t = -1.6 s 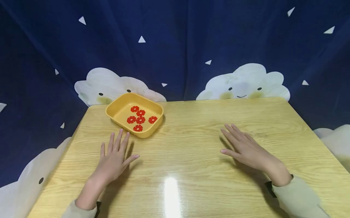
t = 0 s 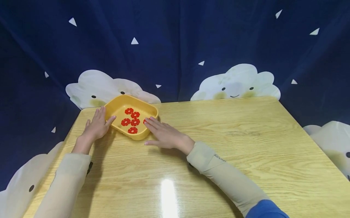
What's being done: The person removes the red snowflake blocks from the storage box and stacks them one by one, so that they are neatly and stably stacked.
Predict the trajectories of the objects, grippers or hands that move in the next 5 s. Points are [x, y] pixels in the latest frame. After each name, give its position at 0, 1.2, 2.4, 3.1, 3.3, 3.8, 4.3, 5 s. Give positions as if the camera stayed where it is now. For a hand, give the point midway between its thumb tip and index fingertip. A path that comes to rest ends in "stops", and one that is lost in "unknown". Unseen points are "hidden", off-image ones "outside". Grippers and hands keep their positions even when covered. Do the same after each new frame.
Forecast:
yellow plastic storage box: [130, 117] [142, 123] [177, 134] [188, 139] [189, 141] stops
red snowflake block: [129, 111] [137, 117] [163, 131] [170, 136] [172, 137] stops
red snowflake block: [135, 115] [145, 120] [173, 132] [181, 136] [182, 137] stops
red snowflake block: [126, 122] [138, 129] [171, 143] [181, 149] [182, 150] stops
red snowflake block: [135, 122] [148, 128] [181, 139] [190, 143] [192, 144] stops
left hand: [111, 111] [120, 125] [153, 156] [164, 169] [165, 171] [165, 167] [170, 140] [176, 136]
right hand: [146, 133] [166, 133] unknown

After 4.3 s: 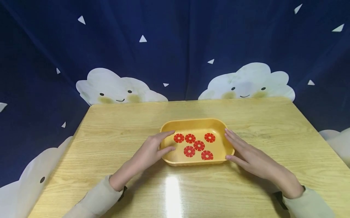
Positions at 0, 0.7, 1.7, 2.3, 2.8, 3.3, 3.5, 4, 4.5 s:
red snowflake block: [179, 138] [179, 138] [180, 140] [181, 140] [183, 140] [169, 133] [156, 134] [137, 147] [137, 150]
left hand: [176, 140] [182, 136] [183, 139] [184, 141] [186, 139] [173, 132] [159, 132] [139, 145] [140, 147]

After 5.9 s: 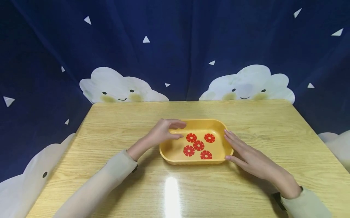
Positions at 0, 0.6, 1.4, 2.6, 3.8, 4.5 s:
red snowflake block: [191, 138] [191, 138] [191, 138] [182, 133] [143, 140] [139, 147]
left hand: [186, 130] [195, 135] [195, 136] [186, 131] [146, 138] [142, 145]

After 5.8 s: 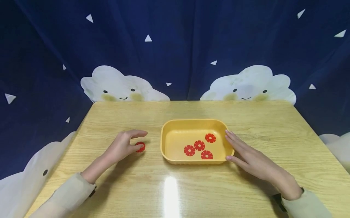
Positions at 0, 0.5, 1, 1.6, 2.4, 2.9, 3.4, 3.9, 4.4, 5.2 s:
red snowflake block: [189, 150] [189, 150] [189, 150] [189, 150] [190, 151] [192, 151] [190, 145] [177, 137] [149, 134] [139, 147]
left hand: [147, 140] [164, 136] [182, 137] [192, 145] [193, 150] [196, 150] [193, 143] [179, 136] [152, 133] [142, 145]

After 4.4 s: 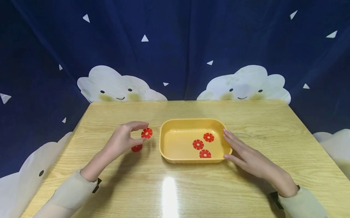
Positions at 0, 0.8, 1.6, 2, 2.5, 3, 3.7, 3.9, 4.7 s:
red snowflake block: [147, 133] [137, 146] stops
left hand: [149, 133] [139, 145] [143, 140] [156, 136] [181, 136] [197, 139] [202, 144] stops

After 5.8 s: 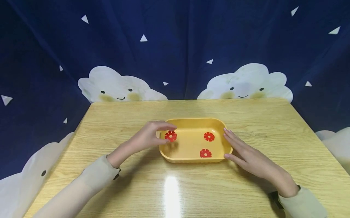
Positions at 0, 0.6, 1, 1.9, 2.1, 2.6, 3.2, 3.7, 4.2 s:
red snowflake block: [171, 136] [144, 142] [137, 145] stops
left hand: [174, 135] [147, 141] [140, 144] [140, 144] [142, 142] [161, 136] [188, 137] [206, 148] [210, 154]

